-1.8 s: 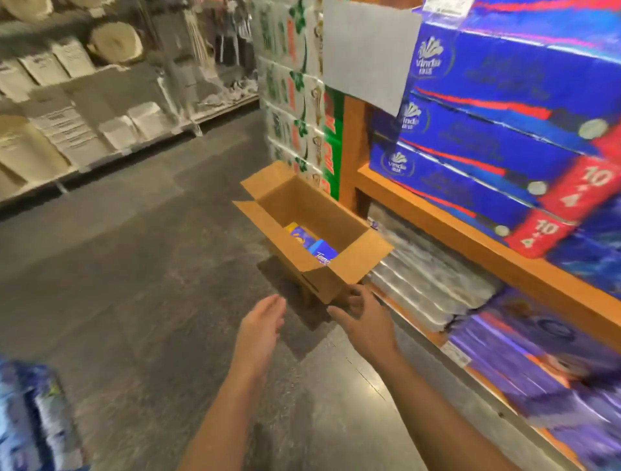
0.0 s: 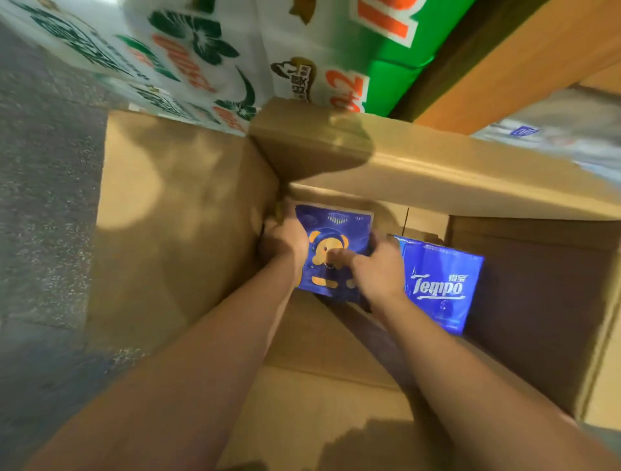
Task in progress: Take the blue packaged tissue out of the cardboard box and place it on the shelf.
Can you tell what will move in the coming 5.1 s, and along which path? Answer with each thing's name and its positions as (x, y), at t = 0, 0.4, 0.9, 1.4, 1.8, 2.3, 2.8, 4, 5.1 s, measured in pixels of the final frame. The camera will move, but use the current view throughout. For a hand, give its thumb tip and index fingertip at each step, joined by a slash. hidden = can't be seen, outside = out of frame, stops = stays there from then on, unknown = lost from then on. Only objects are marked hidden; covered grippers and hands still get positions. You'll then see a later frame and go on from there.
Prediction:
blue and yellow bear tissue pack: (332, 251) (419, 267) (442, 281) (475, 274) (555, 402) hidden hidden hidden hidden
blue and yellow bear tissue pack: hidden (317, 256) (336, 262) (333, 245) (311, 331) hidden hidden hidden hidden
left hand: (287, 196)/(283, 216) (299, 235)/(282, 236) (335, 247)/(306, 237) (337, 232)/(308, 219) (301, 322)/(233, 277) unknown
right hand: (329, 250)/(350, 237) (439, 265)/(461, 242) (460, 278)/(477, 260) (486, 269)/(509, 249) (563, 343)/(561, 284) unknown

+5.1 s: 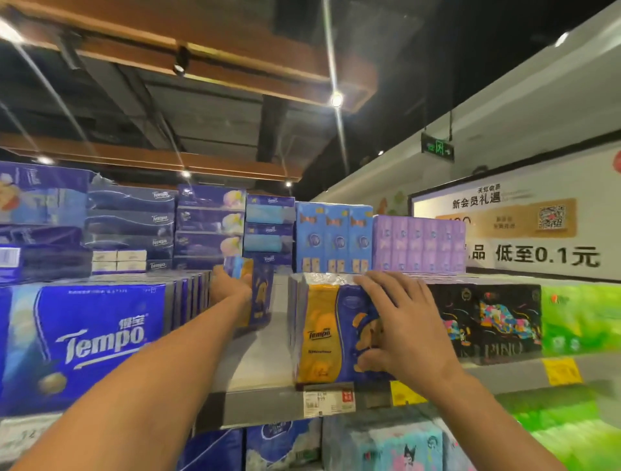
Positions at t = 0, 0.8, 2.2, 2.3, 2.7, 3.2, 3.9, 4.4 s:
blue and yellow bear tissue pack: (351, 331) (349, 319) (360, 328) (361, 327) (372, 343) hidden hidden hidden
blue and yellow bear tissue pack: (249, 289) (280, 304) hidden hidden hidden hidden hidden hidden
left hand: (247, 274)/(227, 273) (285, 266)/(281, 275) (274, 263)/(275, 279) (286, 269)/(286, 277) (366, 403)/(341, 365) unknown
right hand: (354, 375)/(358, 279) (354, 355)/(353, 273) (342, 347)/(348, 278) (342, 343)/(348, 275) (386, 427)/(401, 360) unknown

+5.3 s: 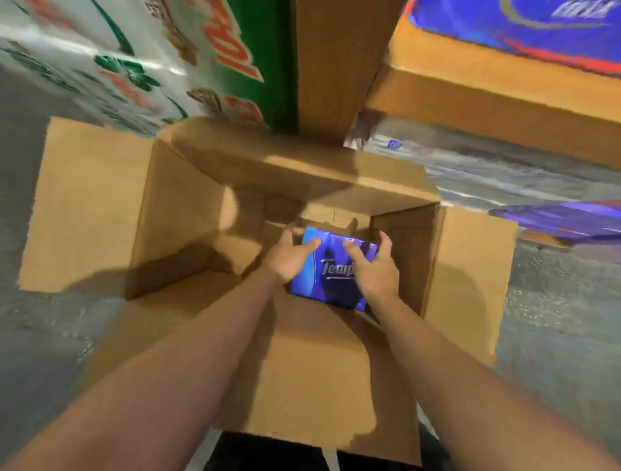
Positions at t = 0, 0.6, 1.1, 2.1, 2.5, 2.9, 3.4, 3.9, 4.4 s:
blue Tempo tissue pack: (332, 269) (263, 238) (259, 240) (194, 241) hidden hidden hidden hidden hidden
blue Tempo tissue pack: hidden (326, 267) (331, 273) (326, 257) outside hidden hidden hidden hidden
left hand: (324, 242)/(303, 232) (261, 226)/(244, 205) (263, 229)/(237, 207) (195, 223)/(130, 173) unknown
right hand: (350, 240)/(382, 233) (317, 251)/(342, 223) (320, 274)/(332, 246) (335, 283)/(327, 211) unknown

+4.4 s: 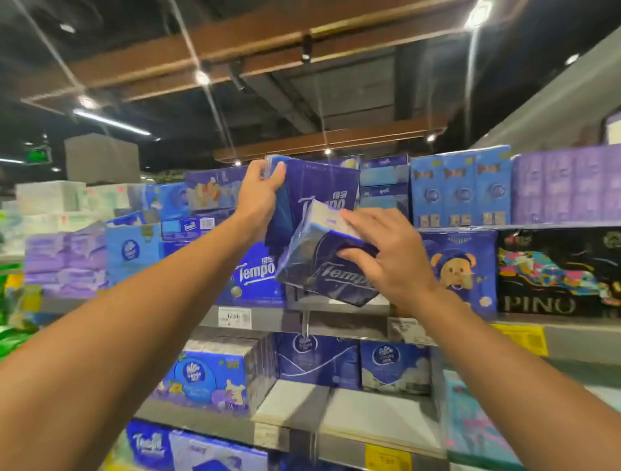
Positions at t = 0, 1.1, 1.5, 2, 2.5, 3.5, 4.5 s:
blue Tempo tissue pack: (310, 194) (318, 231) hidden hidden hidden hidden hidden
blue Tempo tissue pack: (330, 257) (332, 269) (331, 269) (334, 270) (319, 273) hidden hidden
left hand: (283, 165)/(281, 172) (306, 227)/(315, 229) (327, 215)/(328, 236) (332, 216)/(332, 240) (373, 252)/(381, 249) unknown
right hand: (341, 249)/(348, 214) (325, 247)/(333, 231) (319, 245)/(329, 232) (317, 247)/(327, 231) (377, 288)/(395, 267) unknown

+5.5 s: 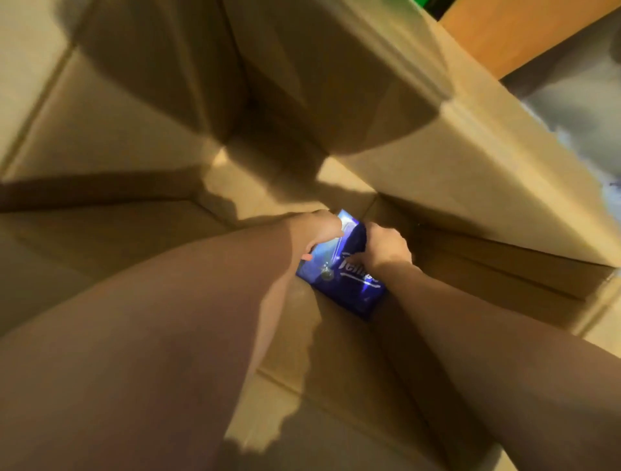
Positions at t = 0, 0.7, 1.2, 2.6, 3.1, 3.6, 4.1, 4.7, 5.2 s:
blue Tempo tissue pack: (344, 267) (322, 271) hidden hidden hidden hidden hidden hidden hidden
left hand: (338, 233)/(330, 233) (342, 229)/(283, 212) unknown
right hand: (348, 260)/(363, 237) (336, 273)/(395, 151) unknown

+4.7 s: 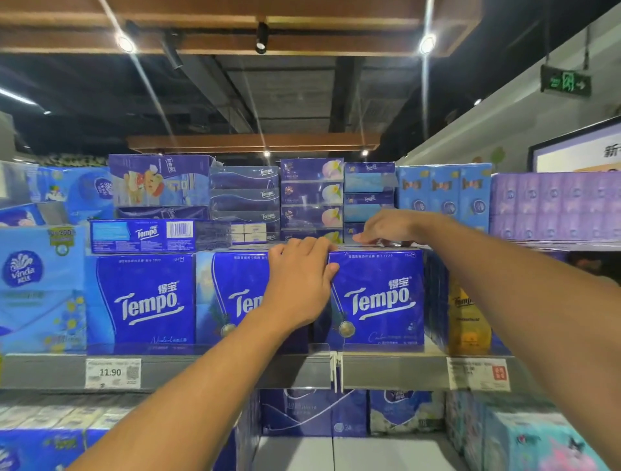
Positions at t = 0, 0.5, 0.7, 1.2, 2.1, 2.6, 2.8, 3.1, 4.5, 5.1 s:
left hand: (337, 258)/(333, 244) (332, 268)/(330, 254) (347, 354)/(343, 332) outside outside outside outside outside outside outside
right hand: (351, 237)/(363, 244) (379, 224)/(377, 229) (400, 315)/(399, 295) outside outside outside outside outside outside outside

